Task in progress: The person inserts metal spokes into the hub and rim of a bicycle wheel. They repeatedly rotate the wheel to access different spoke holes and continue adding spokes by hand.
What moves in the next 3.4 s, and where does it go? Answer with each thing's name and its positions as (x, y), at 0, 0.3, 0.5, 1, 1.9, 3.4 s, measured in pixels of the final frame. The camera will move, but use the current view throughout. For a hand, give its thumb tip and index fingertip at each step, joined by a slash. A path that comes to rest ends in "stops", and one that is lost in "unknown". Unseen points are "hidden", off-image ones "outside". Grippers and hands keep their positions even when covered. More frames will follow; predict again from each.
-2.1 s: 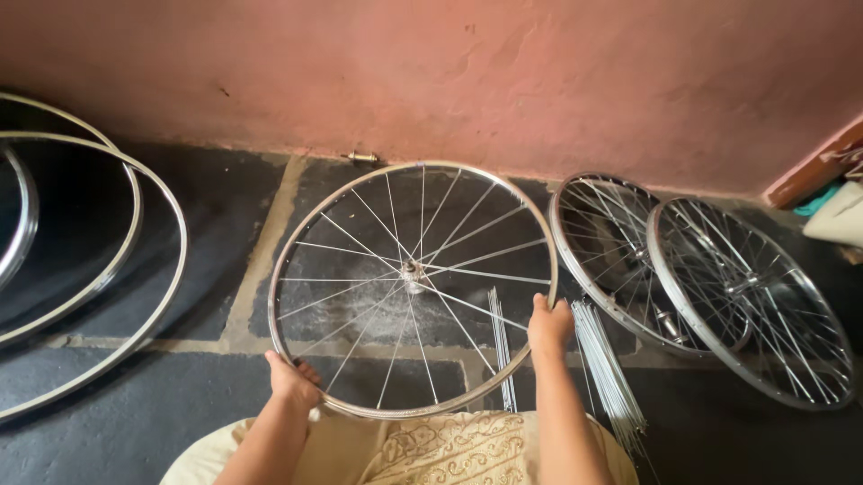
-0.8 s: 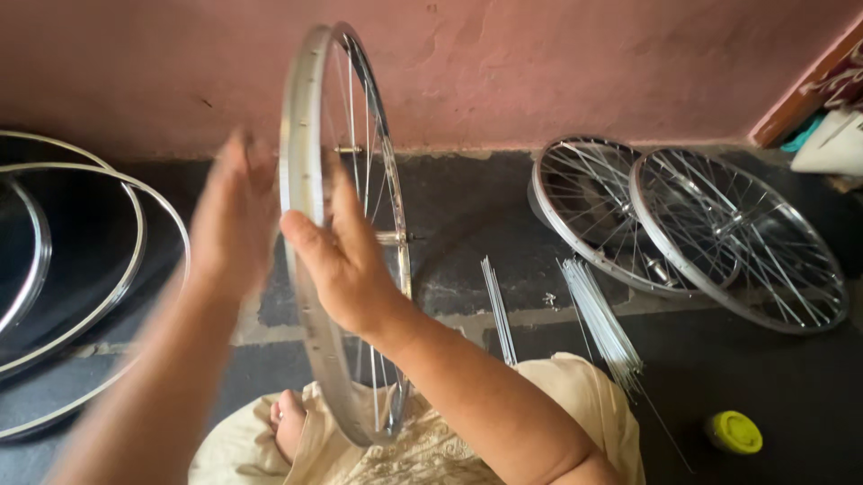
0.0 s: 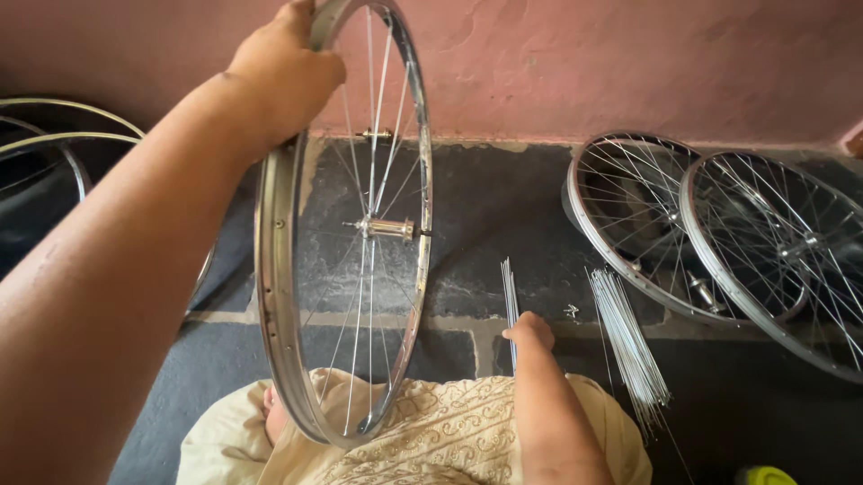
partly laced silver bicycle wheel: (353, 225) (366, 228) (366, 233) (352, 244) (343, 257) (344, 261)
thin metal spoke: hidden (515, 318) (534, 279) (559, 269) (383, 269) (289, 287)
left hand: (334, 67)/(316, 4) (359, 79)/(344, 20) (364, 93)/(333, 5) (315, 116)/(306, 38) (330, 277)/(331, 260) (172, 287)/(175, 278)
right hand: (498, 331)/(516, 324) (510, 330)/(520, 323) (522, 293)/(531, 291) (542, 287)/(544, 291) (427, 266)/(427, 263) (413, 288)/(429, 260)

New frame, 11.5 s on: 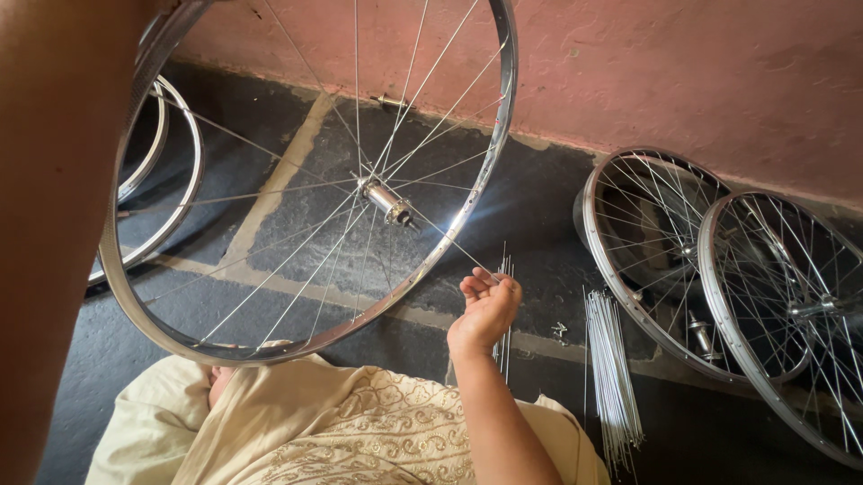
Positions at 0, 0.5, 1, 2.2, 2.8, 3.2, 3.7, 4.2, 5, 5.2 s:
partly laced silver bicycle wheel: hidden (337, 175) (356, 190) (351, 183) (346, 210) (349, 211) (352, 207) (357, 201) (428, 193) (442, 191)
thin metal spoke: (452, 241) (382, 186) (347, 166) (357, 183) (340, 151) (361, 153) (365, 161) (362, 210) (358, 269) (358, 283)
right hand: (507, 281)/(497, 275) (465, 253)/(449, 250) (388, 228)/(407, 213) (414, 234)/(433, 211) (390, 252)/(414, 226) (390, 252)/(414, 227) (390, 249)/(418, 226) (396, 244)/(425, 225) (433, 286)/(435, 272) (447, 283)/(437, 277)

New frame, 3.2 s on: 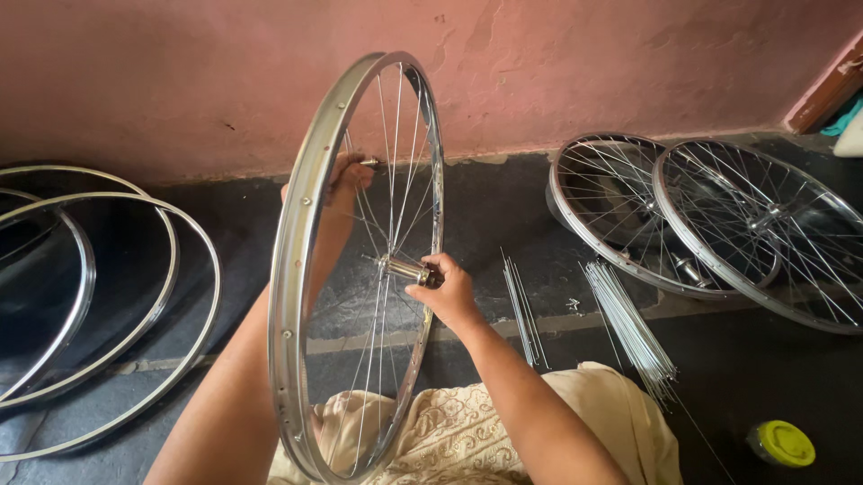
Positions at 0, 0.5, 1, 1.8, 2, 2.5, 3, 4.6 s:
partly laced silver bicycle wheel: (361, 265) (362, 261) (373, 252) (429, 226) (440, 221) (455, 216) (446, 231) (444, 224)
thin metal spoke: (369, 212) (372, 217) (379, 258) (388, 311) (390, 324) (395, 328) (369, 349) (486, 197)
left hand: (359, 167)/(358, 157) (330, 186)/(344, 180) (345, 268)/(343, 243) (323, 149)/(327, 121) (353, 144)/(365, 112) (379, 144)/(391, 109) (382, 144)/(414, 118) (459, 91)/(426, 98)
right hand: (407, 289)/(421, 261) (407, 286)/(423, 259) (411, 281)/(430, 255) (455, 305)/(453, 291) (466, 298)/(456, 295) (469, 297)/(459, 299) (446, 319)/(447, 316) (473, 231)/(461, 220)

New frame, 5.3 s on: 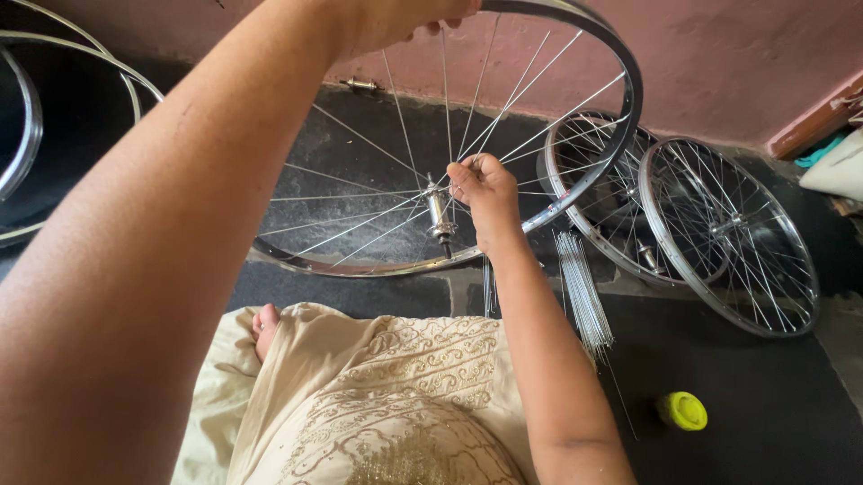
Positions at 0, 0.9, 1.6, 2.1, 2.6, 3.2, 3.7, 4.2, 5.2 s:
partly laced silver bicycle wheel: hidden (425, 160) (377, 168) (386, 170) (376, 180) (336, 158) (355, 144) (365, 142) (413, 188)
thin metal spoke: (491, 132) (465, 131) (416, 110) (411, 142) (388, 143) (346, 179) (362, 139) (371, 126) hidden
right hand: (452, 167)/(458, 171) (456, 179)/(447, 175) (436, 160)/(427, 154) (398, 223)/(383, 204) (383, 269)/(375, 259) (523, 275)/(523, 268) (545, 271)/(543, 278) (538, 260)/(535, 259) (420, 368)/(415, 372)

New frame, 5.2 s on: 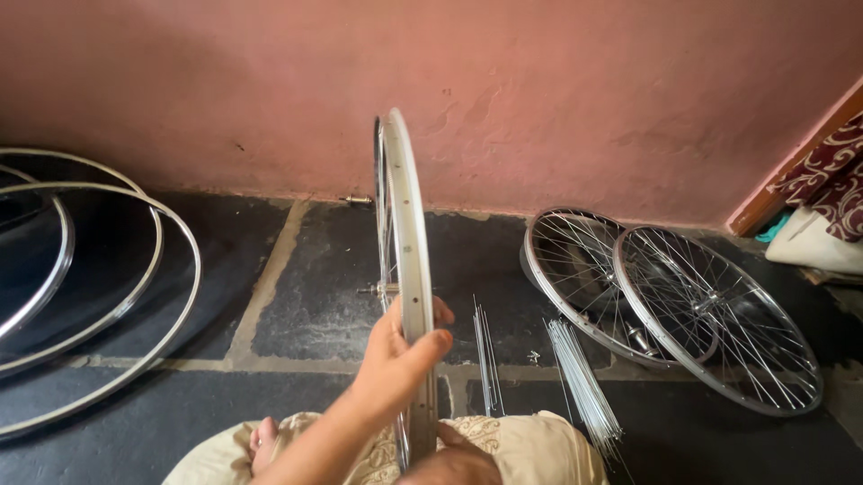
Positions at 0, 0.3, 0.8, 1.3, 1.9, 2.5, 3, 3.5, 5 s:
small metal spoke nipple: hidden hidden hidden (500, 410) (447, 329) (433, 316) (422, 319) (424, 321) (430, 319)
left hand: (436, 335)/(443, 316) (431, 321)/(446, 318) (431, 338)/(435, 344) (439, 328)/(447, 327) (432, 324)/(439, 319) (427, 323)/(438, 320) (418, 320)/(428, 319) (418, 320)/(430, 317) (425, 315)/(443, 311)
right hand: (422, 481)/outside (411, 473)/(399, 468) (419, 481)/(412, 474) (509, 420)/(507, 409) (452, 335)/(456, 320) (436, 333)/(434, 316) (425, 335)/(429, 319) (426, 338)/(428, 323) (433, 337)/(432, 320)

